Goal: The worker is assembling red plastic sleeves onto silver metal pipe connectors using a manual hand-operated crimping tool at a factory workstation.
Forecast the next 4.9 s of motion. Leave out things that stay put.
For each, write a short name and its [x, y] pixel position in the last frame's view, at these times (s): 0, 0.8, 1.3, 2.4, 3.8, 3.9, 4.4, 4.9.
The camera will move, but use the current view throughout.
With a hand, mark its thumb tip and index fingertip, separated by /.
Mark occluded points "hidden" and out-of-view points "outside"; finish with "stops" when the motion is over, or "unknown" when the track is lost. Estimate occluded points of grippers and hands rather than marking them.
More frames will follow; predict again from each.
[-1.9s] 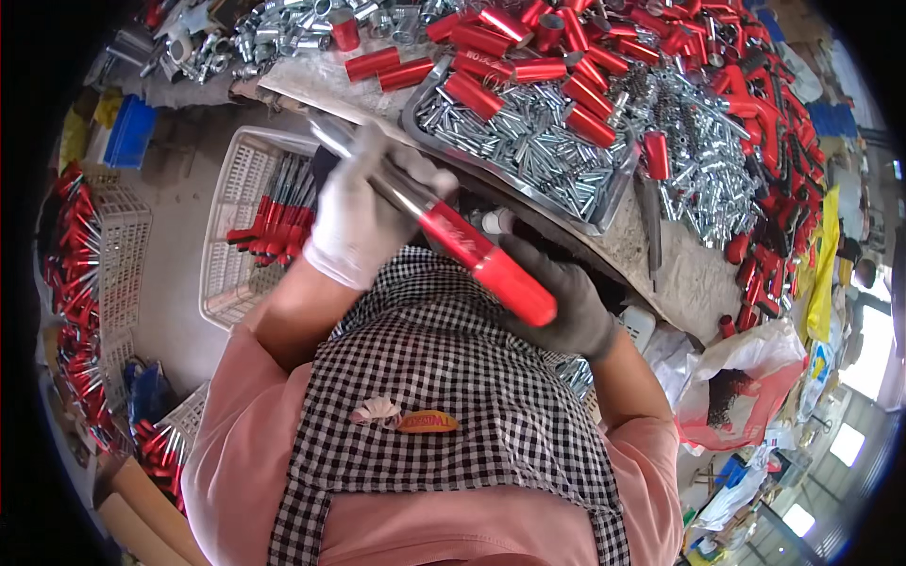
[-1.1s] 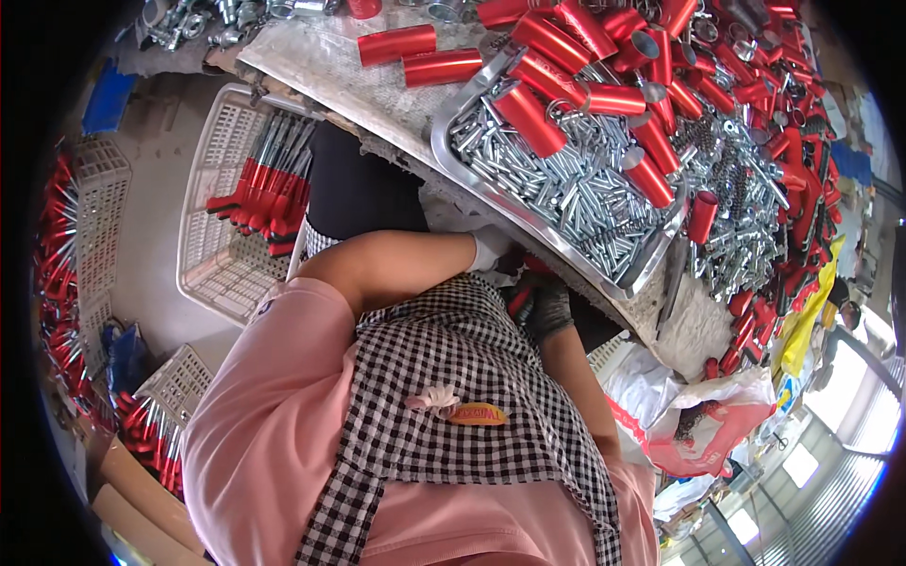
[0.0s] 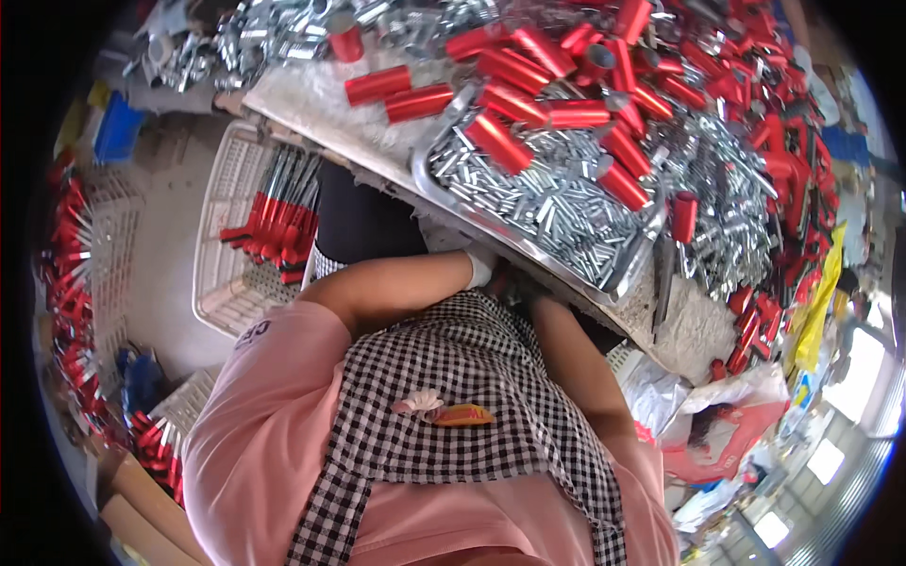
assembled tool with red grip and silver barrel: hidden hidden [496, 290] [287, 248] hidden hidden hidden hidden
short silver connector: hidden hidden hidden hidden hidden [772, 204] [642, 265] [617, 261]
left hand: [535, 266]/[536, 271] [532, 295]/[531, 289] [432, 190]/[460, 188] [295, 260]/[292, 239] [528, 233]/[535, 221] [548, 236]/[560, 217] [635, 267]/[653, 219] [639, 259]/[666, 231]
right hand: [470, 249]/[476, 251] [522, 265]/[533, 242] [522, 347]/[515, 302] [468, 290]/[453, 274] [757, 176]/[766, 175] [766, 188]/[778, 186] [610, 280]/[671, 266] [597, 296]/[598, 241]

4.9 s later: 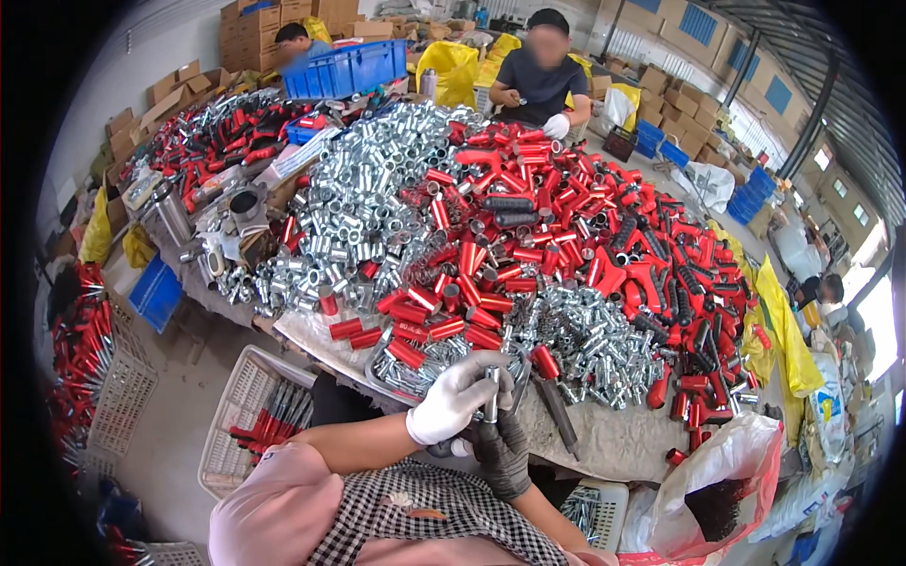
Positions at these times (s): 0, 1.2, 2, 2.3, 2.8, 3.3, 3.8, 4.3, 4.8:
short silver connector: [490, 396] [522, 379] [504, 374] [493, 396] [519, 418] [544, 439] [544, 439] [508, 433] [504, 426]
slim silver tube: hidden hidden hidden [430, 271] [466, 426] [535, 404] [514, 417] [478, 422] [488, 417]
left hand: [493, 385]/[507, 364] [406, 259]/[408, 244] [417, 252]/[419, 242] [416, 266]/[424, 263] [476, 455]/[478, 435] [476, 387]/[480, 371] [453, 393]/[463, 381] [469, 438]/[489, 420] [475, 429]/[481, 411]
right hand: [487, 423]/[486, 396] [506, 402]/[525, 377] [495, 396]/[509, 380] [493, 414]/[502, 392] [460, 457]/[485, 411] [549, 448]/[538, 428] [534, 449]/[539, 429] [489, 448]/[509, 403] [480, 437]/[494, 406]

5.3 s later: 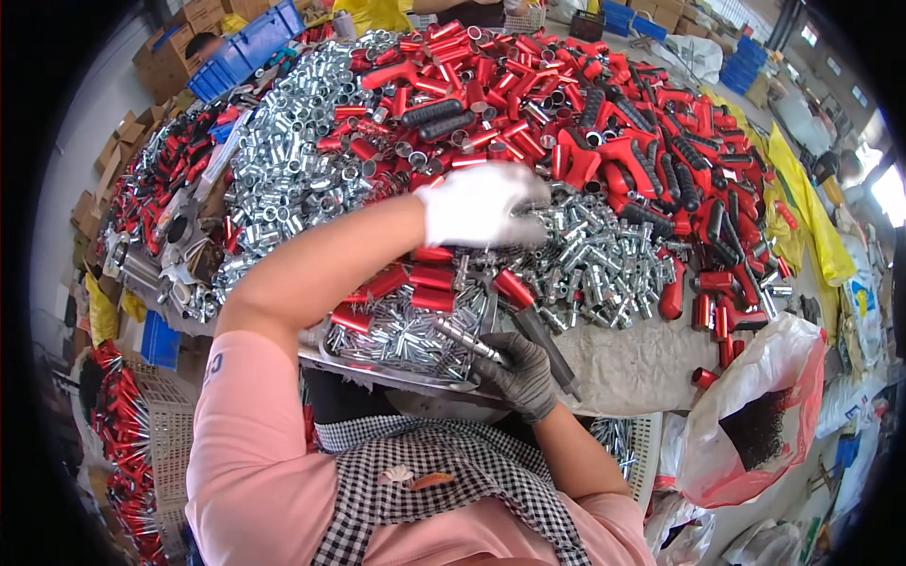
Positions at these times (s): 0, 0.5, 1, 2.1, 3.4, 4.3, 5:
short silver connector: [490, 352] [492, 349] [497, 337] [469, 429] [464, 426] hidden hidden
slim silver tube: [456, 334] [458, 327] [469, 314] hidden hidden hidden hidden
wide slotted silver barrel: hidden hidden [478, 109] [419, 413] [436, 416] [442, 422] [419, 429]
left hand: [535, 234]/[539, 199] [533, 125]/[523, 115] [462, 100]/[477, 129] [379, 397]/[391, 394] [426, 391]/[429, 394] [414, 429]/[414, 414] [406, 447]/[418, 409]
right hand: [474, 365]/[482, 342] [475, 359]/[484, 335] [484, 349]/[490, 329] [447, 440]/[454, 414] [438, 443]/[443, 404] [441, 441]/[451, 409] [450, 458]/[441, 412]

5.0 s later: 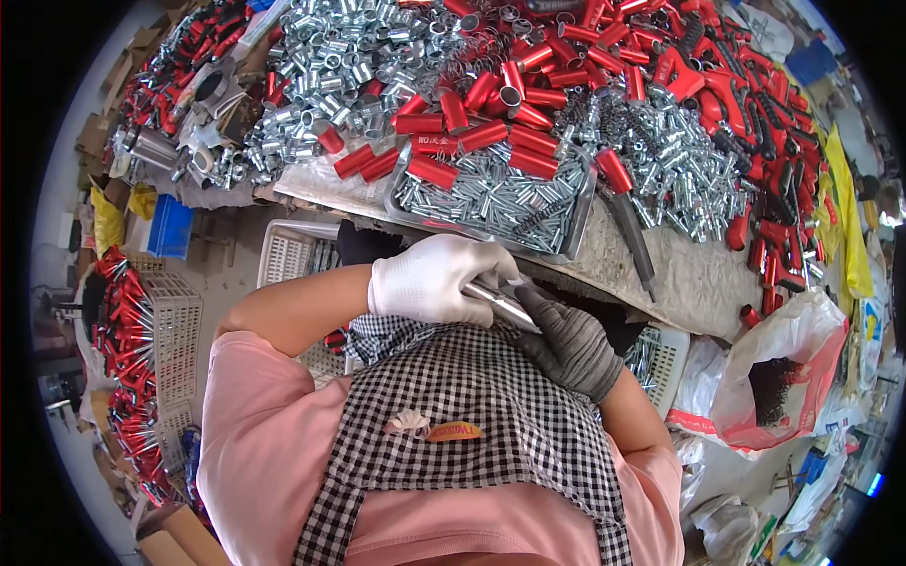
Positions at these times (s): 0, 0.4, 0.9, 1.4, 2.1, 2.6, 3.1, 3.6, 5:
wide slotted silver barrel: [498, 303] [510, 274] [515, 259] [499, 256] [492, 259] [493, 267] [505, 275] [510, 279] hidden
red sleeve with white lettering: [435, 144] [435, 144] [419, 109] [431, 173] [447, 197] [484, 205] [479, 217] [486, 228] [499, 259]
left hand: [484, 323]/[504, 278] [425, 140]/[410, 128] [406, 123]/[407, 121] [439, 186]/[435, 132] [425, 192]/[452, 157] [466, 192]/[500, 166] [500, 247]/[490, 179] [491, 255]/[483, 178] [503, 280]/[487, 254]
right hand: [523, 342]/[524, 287] [539, 332]/[543, 283] [533, 322]/[539, 275] [528, 316]/[522, 271] [528, 313]/[494, 287] [518, 310]/[479, 274] [517, 300]/[492, 277] [515, 301]/[502, 279] [532, 265]/[524, 229]

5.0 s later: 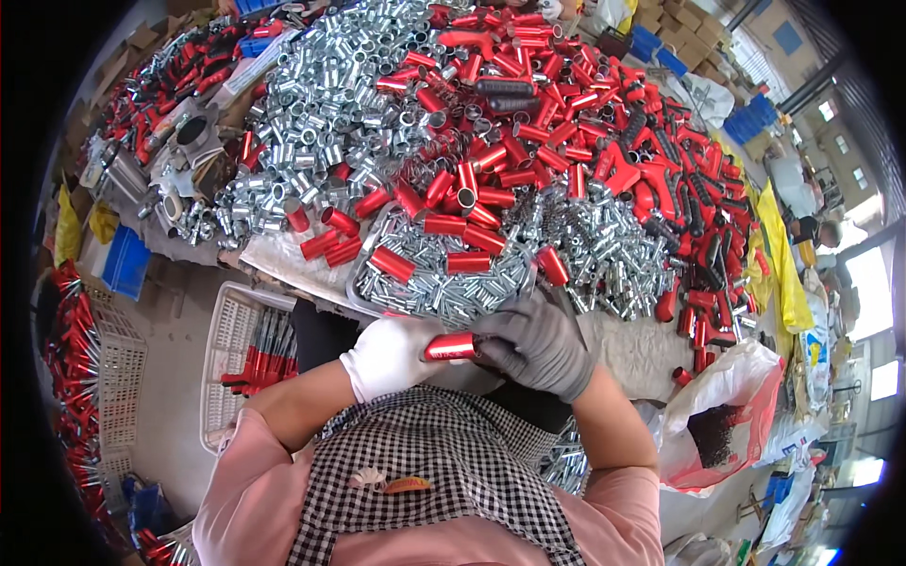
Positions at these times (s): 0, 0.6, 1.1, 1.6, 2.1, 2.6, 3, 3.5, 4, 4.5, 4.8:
red sleeve with white lettering: [450, 347] [417, 307] [415, 305] [427, 311] [445, 360] [439, 411] [430, 420] [441, 389] [443, 408] [451, 355] [445, 351]
red and black pistol grip: [512, 103] [491, 87] [527, 105] [594, 287] [523, 369] [520, 392] [516, 399] [524, 388] [532, 396] [503, 385] [492, 388]
left hand: [453, 365]/[438, 341] [427, 337]/[417, 315] [429, 338]/[419, 318] [430, 337]/[421, 315] [433, 371]/[424, 356] [428, 444]/[419, 424] [413, 444]/[407, 425] [428, 397]/[413, 387] [426, 438]/[419, 419] [418, 349]/[416, 339] [416, 351]/[410, 339]
right hand: [481, 353]/[475, 322] [478, 108]/[503, 76] [539, 122]/[553, 110] [610, 280]/[588, 235] [514, 391]/[499, 354] [495, 428]/[466, 404] [491, 438]/[465, 425] [493, 416]/[460, 391] [496, 437]/[467, 409] [479, 395]/[467, 345] [481, 395]/[470, 342]

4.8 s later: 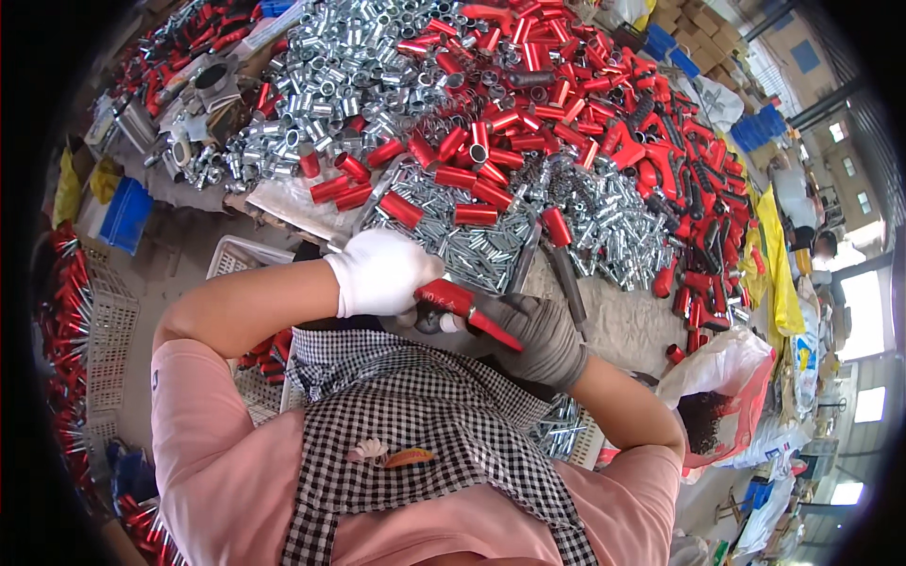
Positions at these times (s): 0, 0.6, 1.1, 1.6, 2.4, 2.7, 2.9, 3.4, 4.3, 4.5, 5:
wide slotted silver barrel: [426, 284] [423, 279] [421, 275] [426, 302] [414, 265] [410, 249] [406, 237] [335, 207] [408, 289] [404, 282] hidden
red sleeve with white lettering: [447, 297] [449, 288] [453, 292] [459, 312] [452, 321] [442, 322] [442, 275] [375, 289] hidden hidden hidden
red and black pistol grip: [495, 330] [498, 332] [509, 323] [510, 337] [502, 341] [489, 347] [486, 325] [409, 337] [334, 346] hidden hidden
short silver nozzle: hidden hidden hidden hidden hidden hidden hidden hidden hidden [525, 181] [384, 259]
left hand: [419, 296]/[413, 284] [415, 266]/[409, 261] [417, 288]/[428, 273] [424, 322]/[420, 306] [426, 336]/[417, 313] [411, 306]/[408, 295] [388, 227]/[395, 193] [357, 177]/[337, 219] [421, 300]/[428, 304] [418, 293]/[430, 282] [380, 287]/[395, 247]
right hand: [481, 346]/[474, 289] [483, 329]/[467, 299] [487, 341]/[475, 299] [498, 351]/[485, 314] [491, 354]/[479, 318] [472, 371]/[462, 322] [453, 346]/[455, 289] [393, 345]/[399, 288] [506, 211]/[514, 195] [515, 192]/[512, 179] [376, 277]/[365, 247]

